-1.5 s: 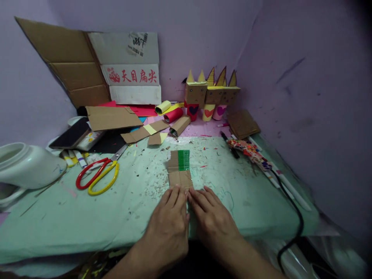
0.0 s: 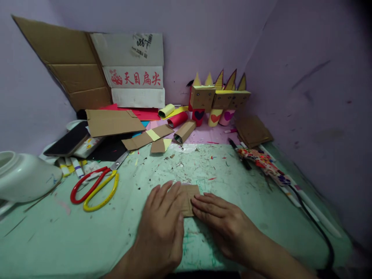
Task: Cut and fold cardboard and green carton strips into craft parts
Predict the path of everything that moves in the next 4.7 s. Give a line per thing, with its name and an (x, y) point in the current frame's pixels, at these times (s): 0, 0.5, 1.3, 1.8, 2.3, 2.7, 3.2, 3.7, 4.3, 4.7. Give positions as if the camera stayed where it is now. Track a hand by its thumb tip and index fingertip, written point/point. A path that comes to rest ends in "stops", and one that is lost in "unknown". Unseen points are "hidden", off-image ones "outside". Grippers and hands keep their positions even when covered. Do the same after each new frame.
short brown and green carton strip: (188, 200) (190, 213) (194, 168) (196, 176) (183, 170) (189, 178) (182, 169) (183, 168) (213, 143) (214, 144)
left hand: (177, 216)/(186, 198) (188, 218)/(192, 197) (188, 172)/(190, 171) (189, 184)/(194, 193) (175, 164)/(173, 180) (183, 167)/(174, 184) (178, 156)/(174, 171) (174, 154)/(177, 153) (138, 150)/(141, 137) (135, 145)/(135, 143)
right hand: (209, 224)/(188, 213) (191, 205)/(182, 185) (191, 166)/(182, 165) (191, 177)/(183, 174) (197, 162)/(185, 157) (196, 163)/(193, 174) (185, 168)/(186, 177) (187, 181)/(186, 152) (204, 147)/(224, 130) (209, 151)/(221, 133)

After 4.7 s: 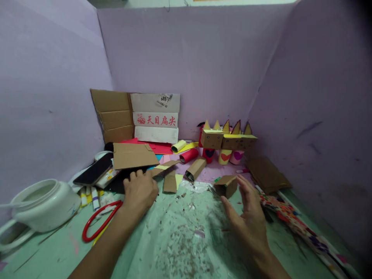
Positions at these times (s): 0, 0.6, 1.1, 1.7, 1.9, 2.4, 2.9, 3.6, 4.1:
long brown and green carton strip with white print: (159, 170) (206, 230) (209, 258) (206, 249) (206, 251) (204, 250) (203, 249) (202, 243) (202, 242)
left hand: (152, 180)/(151, 177) (187, 227)/(195, 229) outside outside outside/(209, 278) outside outside outside (195, 277)/outside
right hand: (224, 196)/(235, 177) (210, 213)/(207, 203) (229, 267)/(222, 235) outside outside outside outside outside outside

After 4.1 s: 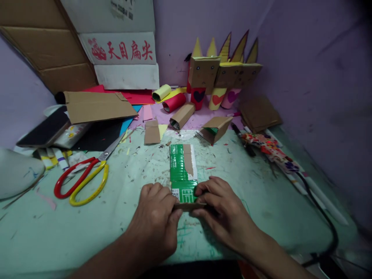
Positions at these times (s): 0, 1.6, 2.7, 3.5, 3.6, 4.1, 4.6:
long brown and green carton strip with white print: (184, 181) (184, 183) (196, 188) (196, 189) (196, 188) (196, 184) (196, 185)
left hand: (176, 208)/(178, 216) (169, 219)/(180, 216) (180, 225)/(195, 209) (194, 221)/(195, 224) (194, 221)/(195, 224) (189, 208)/(194, 216) (181, 208)/(193, 207)
right hand: (196, 206)/(198, 211) (183, 149)/(180, 138) (228, 230)/(215, 220) (222, 226)/(201, 213) (221, 228)/(200, 214) (218, 214)/(205, 214) (219, 216)/(205, 211)

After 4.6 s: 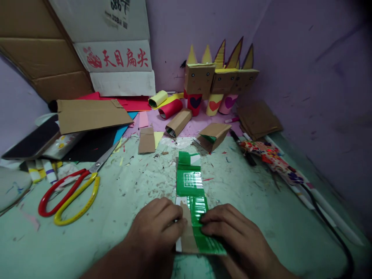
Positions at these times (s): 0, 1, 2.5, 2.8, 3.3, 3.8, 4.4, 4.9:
long brown and green carton strip with white print: (192, 201) (192, 199) (192, 200) (191, 200) (191, 194) (192, 192) (192, 198) (191, 199)
left hand: (174, 229)/(188, 228) (180, 223)/(186, 231) (184, 228)/(184, 226) (181, 229)/(185, 233) (183, 216)/(181, 228) (184, 210)/(167, 217) (180, 217)/(181, 217) (181, 229)/(189, 232)
right hand: (217, 238)/(201, 234) (214, 238)/(196, 223) (212, 234)/(201, 227) (214, 232)/(201, 230) (203, 217)/(204, 223) (202, 214)/(210, 199) (212, 227)/(210, 233) (207, 235)/(192, 219)

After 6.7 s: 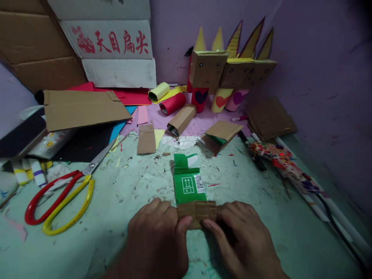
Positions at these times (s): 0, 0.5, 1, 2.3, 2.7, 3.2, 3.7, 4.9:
long brown and green carton strip with white print: (192, 197) (188, 194) (186, 194) (212, 220) (215, 254) (204, 244) (197, 239) (196, 226)
left hand: (180, 213)/(178, 232) (180, 212)/(178, 230) (178, 215)/(185, 205) (184, 197)/(193, 194) (206, 207)/(224, 188) (187, 240)/(196, 230) (182, 241)/(192, 229) (179, 232)/(187, 231)
right hand: (209, 217)/(213, 217) (202, 213)/(200, 200) (206, 217)/(182, 205) (243, 248)/(229, 213) (210, 236)/(210, 213) (207, 223)/(212, 215) (228, 251)/(198, 231) (212, 239)/(200, 227)

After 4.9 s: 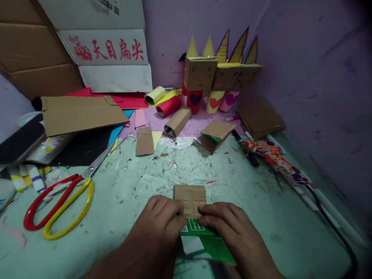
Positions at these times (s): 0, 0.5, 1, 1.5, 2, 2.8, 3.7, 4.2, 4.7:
long brown and green carton strip with white print: (195, 222) (193, 202) (189, 199) (198, 205) (187, 209) (186, 230) (179, 210) (182, 236) (173, 211)
left hand: (179, 229)/(187, 227) (174, 204)/(177, 178) (175, 201)/(174, 177) (185, 216)/(186, 203) (181, 211)/(175, 219) (181, 214)/(172, 231) (177, 209)/(170, 211) (180, 227)/(174, 233) (169, 184)/(166, 199)
right hand: (210, 234)/(199, 223) (205, 212)/(204, 193) (201, 201)/(198, 181) (198, 214)/(207, 197) (183, 210)/(178, 203) (188, 210)/(185, 218) (168, 230)/(167, 205) (171, 245)/(188, 252) (180, 214)/(176, 216)

